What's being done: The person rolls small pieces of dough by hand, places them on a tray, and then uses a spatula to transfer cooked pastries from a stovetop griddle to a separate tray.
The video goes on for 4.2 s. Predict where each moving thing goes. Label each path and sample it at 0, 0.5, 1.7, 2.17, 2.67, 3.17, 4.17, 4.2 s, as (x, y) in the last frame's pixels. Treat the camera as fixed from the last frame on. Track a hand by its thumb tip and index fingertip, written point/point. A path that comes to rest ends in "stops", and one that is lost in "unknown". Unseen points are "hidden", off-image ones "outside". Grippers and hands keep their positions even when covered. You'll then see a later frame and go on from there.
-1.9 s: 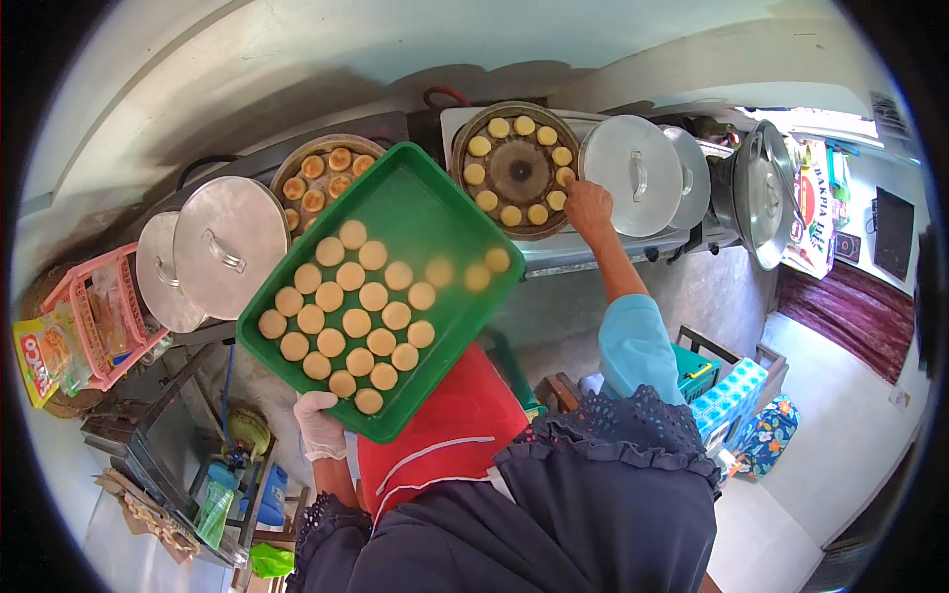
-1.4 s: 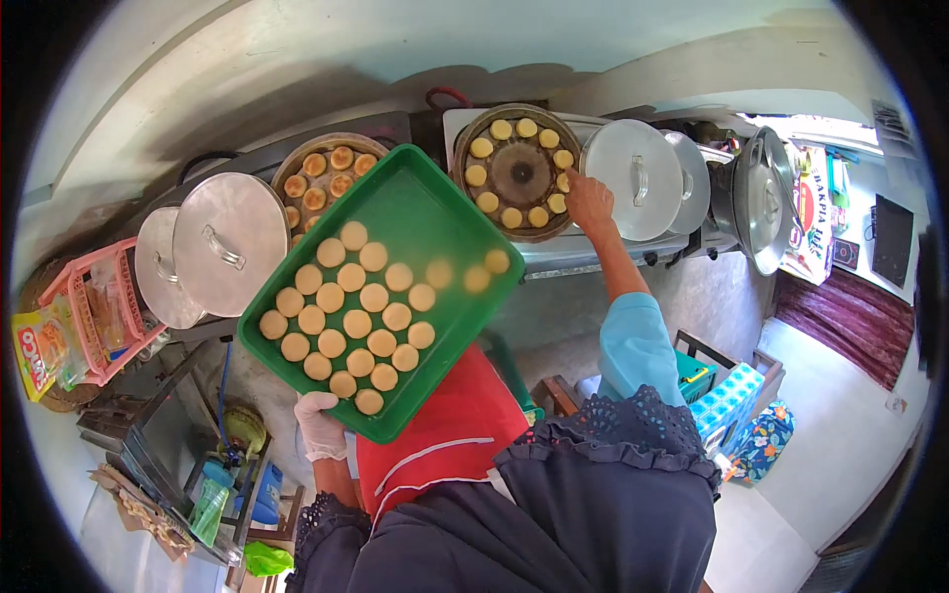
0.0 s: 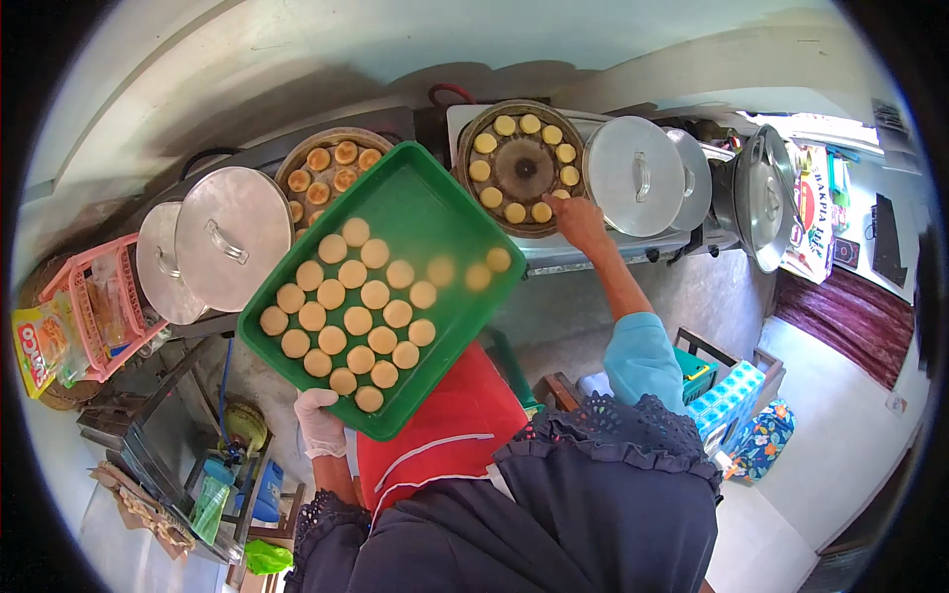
pale round dough piece: (440, 271) (440, 271) (525, 187) stops
pale round dough piece: (477, 277) (477, 277) (477, 277) (477, 277) (478, 279) (479, 281) (514, 165) (514, 165)
right hand: (564, 214)/(549, 199) (557, 217)/(545, 203) (523, 186)/(533, 174) (511, 193)/(513, 177) (442, 259)/(439, 242) (486, 286)/(485, 279) (515, 157)/(521, 151) (514, 156)/(521, 150)

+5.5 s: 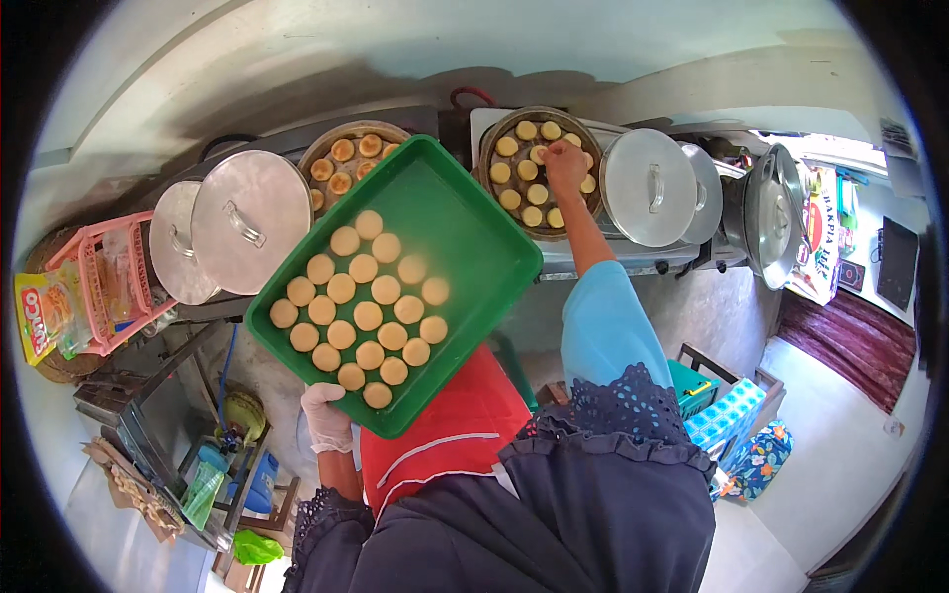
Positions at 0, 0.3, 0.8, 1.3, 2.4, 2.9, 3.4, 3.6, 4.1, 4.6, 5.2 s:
green plastic tray of dough rounds: (393, 286) (392, 286) (394, 284) (393, 286) (403, 274) (399, 274) (383, 270) (382, 266) (364, 269) (358, 281) (422, 347)
large aluminium lid with handle: (649, 187) (649, 187) (649, 187) (649, 187) (649, 187) (649, 187) (649, 187) (657, 190) (575, 173) (564, 173) (364, 125)
pale round dough piece: (434, 291) (434, 291) (439, 288) (542, 182) (565, 168) (565, 168) (565, 168) (565, 168) hidden hidden hidden
pale round dough piece: (412, 268) (412, 268) (412, 268) (412, 268) (424, 261) (569, 186) (565, 190) (565, 190) hidden hidden hidden
left hand: (334, 392)/(333, 351) (336, 394)/(336, 350) (338, 387)/(331, 337) (332, 390)/(332, 352) (338, 377)/(337, 330) (332, 384)/(332, 342) (322, 389)/(318, 346) (321, 390)/(315, 345) (319, 397)/(307, 355) (309, 408)/(302, 367) (278, 394)/(299, 346)
right hand: (541, 150)/(552, 150) (549, 148)/(560, 147) (447, 288)/(450, 277) (540, 191)/(551, 187) (430, 265)/(432, 248) (566, 187)/(578, 182) (629, 181)/(639, 179) (651, 192)/(664, 195) (576, 183)/(588, 181) (561, 184)/(574, 171) (448, 430)/(442, 399)

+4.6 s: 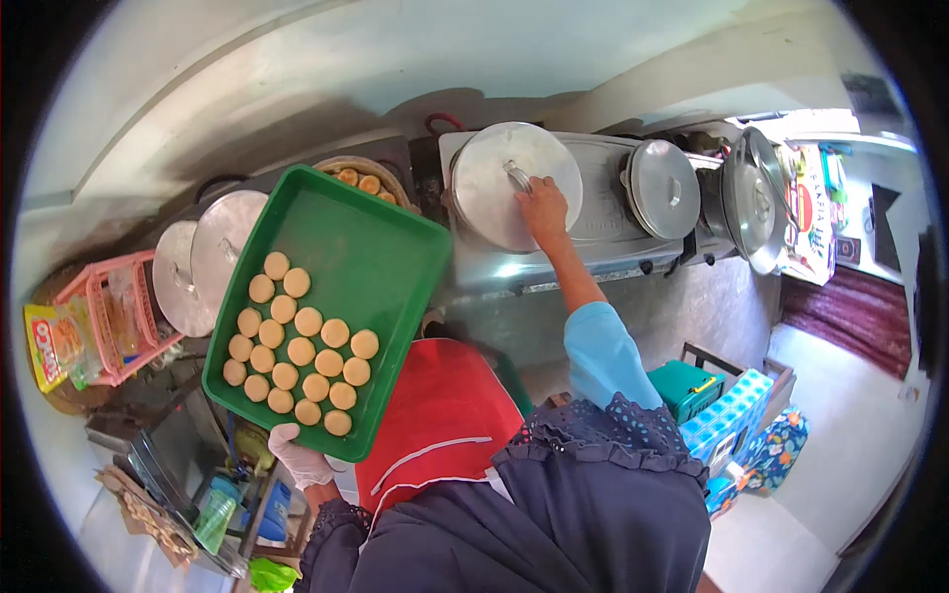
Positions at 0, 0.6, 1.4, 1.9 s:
green plastic tray of dough rounds: (326, 311) (375, 367) (544, 511) hidden
large aluminium lid with handle: (516, 185) (309, 171) stops
left hand: (290, 427)/(284, 392) (261, 416)/(277, 373) (450, 464)/(453, 433) (288, 439)/(292, 425)
right hand: (518, 196)/(530, 181) (415, 444)/(408, 415) (509, 523)/(516, 517) (555, 446)/(563, 435)

